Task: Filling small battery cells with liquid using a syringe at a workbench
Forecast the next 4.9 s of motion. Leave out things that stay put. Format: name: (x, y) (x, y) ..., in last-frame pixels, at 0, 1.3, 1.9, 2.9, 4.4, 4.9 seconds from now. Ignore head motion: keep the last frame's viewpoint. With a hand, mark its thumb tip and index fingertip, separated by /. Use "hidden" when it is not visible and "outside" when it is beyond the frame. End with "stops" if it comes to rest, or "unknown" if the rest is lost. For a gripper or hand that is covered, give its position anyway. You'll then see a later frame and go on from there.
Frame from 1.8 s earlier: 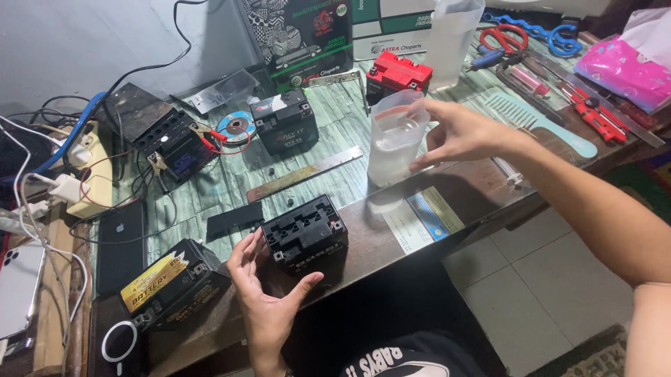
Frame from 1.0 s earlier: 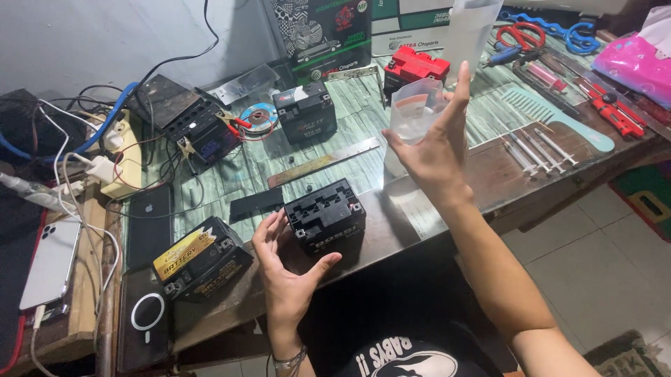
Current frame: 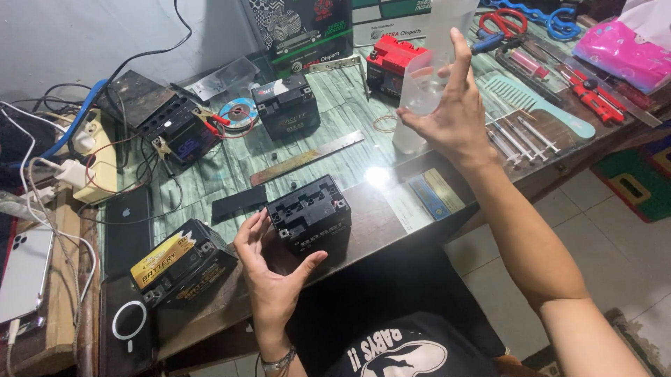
translucent plastic measuring cup: (421, 103) (475, 62) (480, 59) stops
right hand: (395, 108)/(455, 34) (457, 72)/outside (460, 68)/outside (367, 107)/(361, 103) unknown

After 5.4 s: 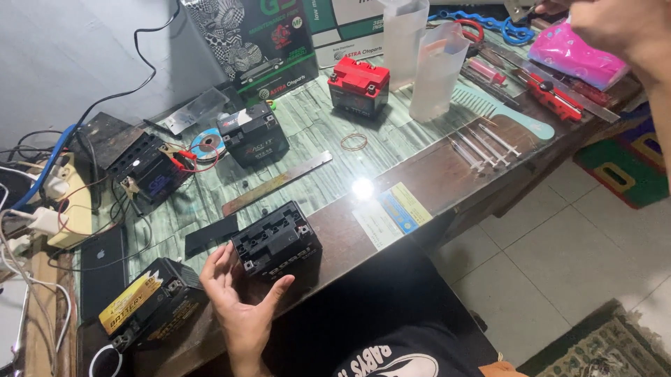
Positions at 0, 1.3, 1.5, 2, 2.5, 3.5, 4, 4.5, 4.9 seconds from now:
bent perforated metal strip: (521, 10) (512, 27) (513, 19) (505, 23) (498, 28) (492, 34) (494, 35) (500, 48) (501, 48)
right hand: (580, 15)/(544, 5) (553, 14)/(558, 19) (555, 13)/(558, 19) (539, 22)/(544, 27) (530, 28)/(531, 30) (520, 25)/(523, 31) (515, 35)/(520, 31) (514, 58)/(517, 56) (514, 63)/(516, 55)

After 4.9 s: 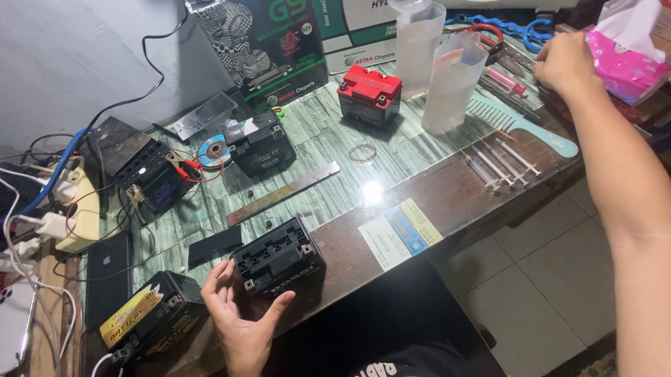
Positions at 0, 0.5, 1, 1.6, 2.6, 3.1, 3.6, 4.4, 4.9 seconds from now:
red-topped battery: (369, 95) (369, 95) (369, 95) (362, 97) (359, 96) stops
small black cell cap: (242, 196) (242, 196) (242, 196) (242, 196) (242, 196) (242, 196) (260, 207) (298, 231) (296, 236)
left hand: (289, 294)/(225, 264) (288, 295)/(225, 264) (287, 298)/(224, 264) (284, 302)/(221, 265) (283, 300)/(221, 264) (269, 296)/(222, 266) (268, 294)/(220, 266) (286, 298)/(235, 265) (287, 301)/(233, 267)
right hand: (535, 73)/(537, 64) (571, 14)/outside (373, 68)/(363, 25) (356, 112)/(358, 67) (375, 100)/(342, 78) (269, 190)/(260, 191) (261, 190)/(257, 192) (309, 223)/(303, 247) (306, 233)/(299, 258)

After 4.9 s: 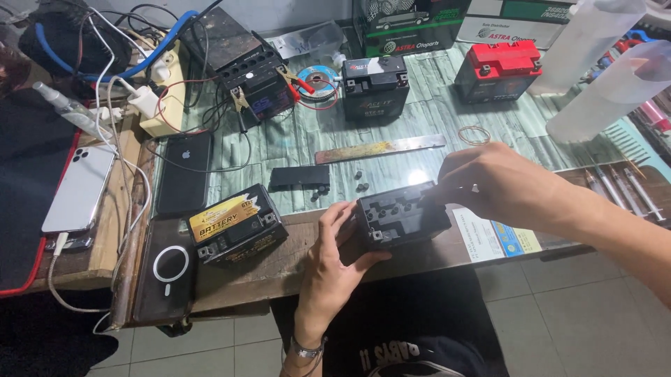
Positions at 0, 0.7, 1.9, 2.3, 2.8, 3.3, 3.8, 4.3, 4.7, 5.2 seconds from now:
black battery with open cells: (404, 216) (406, 214) (429, 216) stops
small black cell cap: (358, 175) (358, 175) (358, 175) (358, 175) (355, 164) (448, 176) (454, 198) (446, 200) (444, 199) hidden
left hand: (387, 256)/(346, 204) (389, 255)/(349, 202) (415, 251)/(373, 201) (362, 261)/(359, 237) (348, 254)/(348, 239) (355, 255)/(351, 239) (415, 261)/(375, 200) (423, 262)/(376, 188) (419, 253)/(375, 192) (421, 252)/(380, 194)
right hand: (438, 196)/(421, 219) (480, 203)/(431, 193) (498, 171)/(467, 147) (368, 163)/(360, 166) (361, 161)/(364, 168) (460, 171)/(453, 181) (465, 202)/(461, 205) (455, 200)/(450, 206) (457, 200)/(448, 206) (457, 195)/(432, 181)

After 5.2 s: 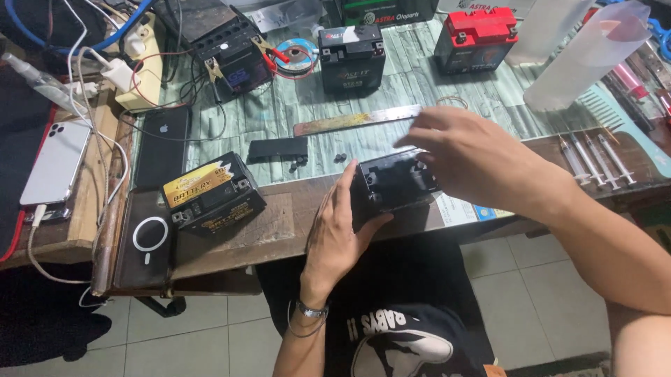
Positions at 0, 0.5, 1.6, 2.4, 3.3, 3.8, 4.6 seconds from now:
black battery with open cells: (398, 182) (400, 186) (389, 186) (383, 186) (386, 186) (396, 178) (402, 179)
left hand: (391, 217)/(350, 160) (392, 216)/(350, 162) (379, 221)/(345, 162) (379, 223)/(345, 161) (378, 223)/(344, 161) (356, 234)/(352, 204) (379, 226)/(339, 174)
right hand: (424, 159)/(401, 146) (332, 143)/(327, 140) (406, 153)/(391, 158) (398, 173)/(395, 171) (432, 180)/(406, 164) (303, 186)/(291, 179) (310, 186)/(298, 177)

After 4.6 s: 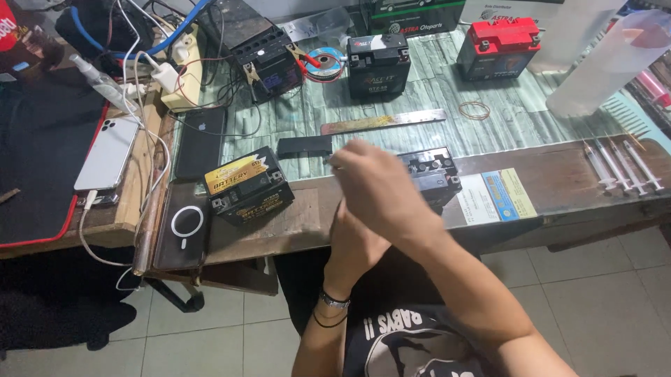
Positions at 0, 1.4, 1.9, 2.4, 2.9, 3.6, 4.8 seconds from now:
black battery with open cells: (428, 178) (410, 184) stops
small black cell cap: (330, 161) (412, 169) hidden hidden hidden hidden hidden
small black cell cap: (368, 157) (368, 157) (368, 157) (369, 153) (368, 135) (407, 178) (409, 181)
left hand: (404, 223)/(367, 172) (415, 220)/(375, 171) (414, 218)/(375, 172) (416, 223)/(376, 176) stops
right hand: (342, 180)/(331, 171) (418, 173)/(430, 199) (436, 152)/(409, 151) (371, 156)/(367, 149) (376, 146)/(374, 142) (421, 180)/(414, 178) (415, 190)/(415, 189)

